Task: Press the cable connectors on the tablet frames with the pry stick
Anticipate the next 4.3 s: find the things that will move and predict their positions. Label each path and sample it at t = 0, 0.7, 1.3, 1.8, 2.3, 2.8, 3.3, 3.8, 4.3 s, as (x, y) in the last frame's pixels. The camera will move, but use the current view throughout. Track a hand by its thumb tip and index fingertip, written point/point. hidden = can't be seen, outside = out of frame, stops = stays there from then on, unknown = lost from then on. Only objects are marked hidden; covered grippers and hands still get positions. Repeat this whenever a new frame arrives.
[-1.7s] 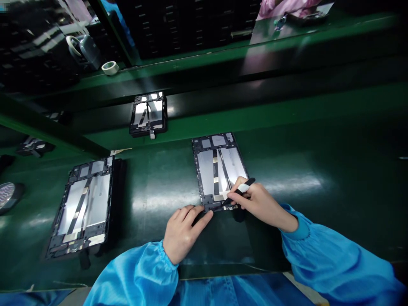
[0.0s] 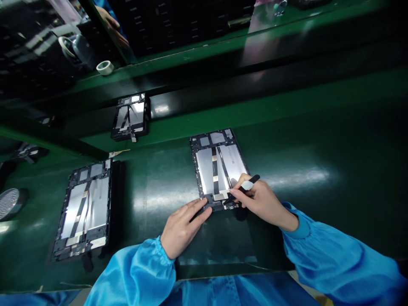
black pry stick with white band: (246, 186) (263, 173) (251, 176) (245, 177) (262, 191) (254, 199) (228, 208) (223, 212) (226, 212)
open tablet frame: (219, 168) (188, 106) (174, 105) stops
open tablet frame: (87, 207) (87, 207) (106, 202) (119, 199) (218, 172) (215, 171) (219, 170) stops
left hand: (203, 217)/(212, 209) (197, 130)/(197, 122) unknown
right hand: (229, 188)/(235, 195) (246, 171)/(249, 168) (237, 171)/(230, 166) (235, 171)/(229, 160) (247, 200)/(250, 170) (241, 199)/(238, 175) (215, 207)/(203, 195) (223, 209)/(203, 197) (222, 208)/(207, 194)

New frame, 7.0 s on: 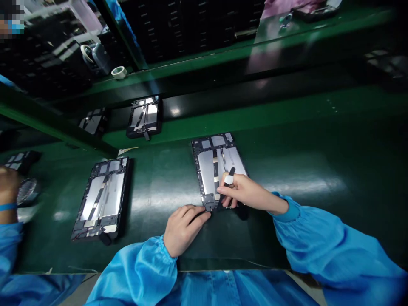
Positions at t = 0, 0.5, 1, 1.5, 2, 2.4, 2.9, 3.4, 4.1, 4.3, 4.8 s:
black pry stick with white band: (228, 180) (225, 180) (225, 181) (243, 187) (242, 187) (246, 186) (263, 175) (251, 176) (247, 185) (253, 193) (282, 191)
open tablet frame: (220, 171) (220, 171) (220, 171) (220, 171) (220, 171) (220, 171) (210, 120) (189, 106) stops
open tablet frame: (103, 198) (103, 198) (103, 198) (103, 198) (103, 198) (103, 198) (103, 198) (107, 198) (174, 178) (216, 167) (226, 174)
left hand: (204, 220)/(210, 214) (204, 218)/(210, 212) (201, 219)/(212, 210) (202, 217)/(212, 210) (203, 216)/(215, 209) (207, 216)/(217, 209) (210, 142)/(212, 136) (105, 195)/(95, 190) (149, 183)/(147, 174) (194, 174)/(191, 164) (214, 213)/(209, 199)
right hand: (212, 191)/(220, 190) (211, 192)/(217, 191) (213, 190)/(219, 190) (227, 191)/(233, 197) (227, 191)/(232, 196) (230, 189)/(236, 195) (251, 169)/(252, 171) (238, 172)/(232, 169) (232, 187)/(232, 166) (240, 203)/(244, 171) (256, 198)/(258, 172)

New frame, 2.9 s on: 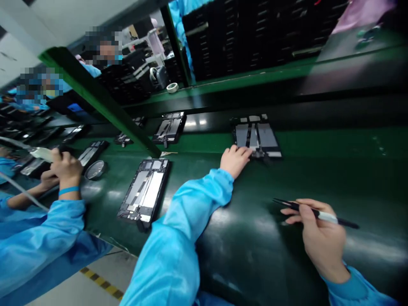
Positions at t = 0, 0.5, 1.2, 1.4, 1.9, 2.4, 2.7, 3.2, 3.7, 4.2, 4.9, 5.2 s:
black pry stick with white band: (317, 213) (297, 210) (291, 219) (297, 231) (347, 244) (274, 243) (274, 243) (265, 248) (266, 249) (287, 257) (307, 258) (293, 264)
open tablet frame: (256, 138) (248, 127) stops
open tablet frame: (145, 190) (147, 189) (206, 187) (252, 187) (263, 198) (261, 195) stops
left hand: (248, 159)/(251, 153) (145, 185)/(138, 179) (183, 185)/(181, 177) (226, 188)/(224, 177) (244, 237)/(240, 220) (249, 238)/(248, 232) (249, 240)/(248, 239) (236, 243)/(244, 233) (233, 241)/(246, 236) (233, 239)/(247, 235) (233, 240)/(247, 237) (231, 241)/(244, 239)
right hand: (299, 202)/(299, 204) (281, 200)/(271, 195) (271, 216)/(274, 191) (277, 237)/(289, 201) (302, 239)/(309, 208) (255, 234)/(246, 222) (255, 237)/(245, 222) (258, 235)/(242, 225) (257, 235)/(243, 225) (269, 241)/(255, 220) (284, 245)/(275, 245) (272, 253)/(260, 245)

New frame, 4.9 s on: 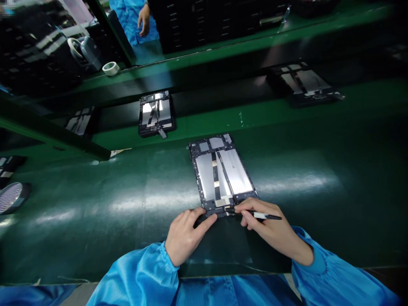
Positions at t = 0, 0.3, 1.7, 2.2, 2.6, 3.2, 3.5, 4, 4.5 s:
black pry stick with white band: (258, 215) (248, 224) (246, 190) (226, 186) (225, 186) (239, 185) (245, 194) stops
left hand: (203, 222)/(214, 215) (202, 224)/(212, 218) (221, 249)/(230, 242) (207, 224)/(210, 219) (206, 224)/(210, 219) (205, 226)/(216, 217) (205, 223)/(215, 217) (205, 223)/(217, 215) (210, 223)/(221, 214)
right hand: (242, 211)/(236, 213) (233, 221)/(223, 219) (229, 198)/(237, 200) (211, 198)/(218, 196) (212, 198)/(218, 196) (223, 193)/(230, 196) (230, 199)/(236, 203) stops

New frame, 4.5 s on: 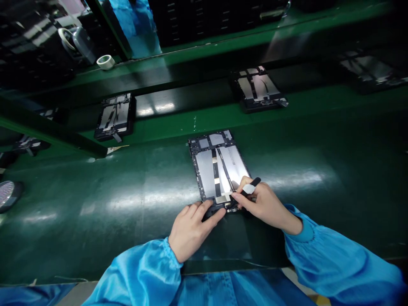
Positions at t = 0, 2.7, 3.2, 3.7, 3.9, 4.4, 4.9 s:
black pry stick with white band: (247, 190) (269, 129) (252, 114) (260, 186) (271, 235) (281, 192) (222, 195)
open tablet frame: (257, 88) (257, 88) (226, 99) (216, 166) (216, 166) (216, 163) (216, 163)
clear sheet of black stickers: hidden (266, 252) (266, 252) (266, 252) (272, 241) (252, 234) (252, 234)
left hand: (209, 220)/(221, 211) (200, 175)/(204, 160) (203, 126)/(203, 110) (199, 203)/(195, 184) (201, 202)/(195, 181) (204, 204)/(197, 183) (207, 202)/(209, 197)
right hand: (231, 193)/(238, 200) (261, 130)/(259, 126) (241, 114)/(244, 108) (252, 196)/(248, 179) (259, 228)/(248, 216) (260, 195)/(260, 184) (215, 196)/(209, 194)

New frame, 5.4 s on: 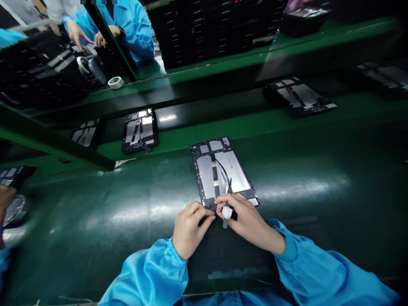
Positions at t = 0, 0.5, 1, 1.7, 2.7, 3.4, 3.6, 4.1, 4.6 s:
black pry stick with white band: (227, 210) (228, 212) (257, 217) (259, 215) (230, 220) (245, 194) (231, 183) (223, 185) (223, 185)
left hand: (213, 215)/(214, 215) (203, 222)/(213, 214) (208, 221)/(216, 212) (204, 222)/(216, 215) (209, 253)/(217, 245) (211, 247)/(218, 240) (209, 225)/(212, 220) (207, 222)/(210, 217) (207, 222)/(210, 217)
right hand: (224, 211)/(215, 207) (224, 210)/(213, 205) (240, 213)/(228, 201) (242, 211)/(236, 211) (216, 226)/(220, 228) (225, 203)/(231, 207) (216, 196)/(224, 195) (210, 198)/(216, 199) (209, 198)/(217, 199)

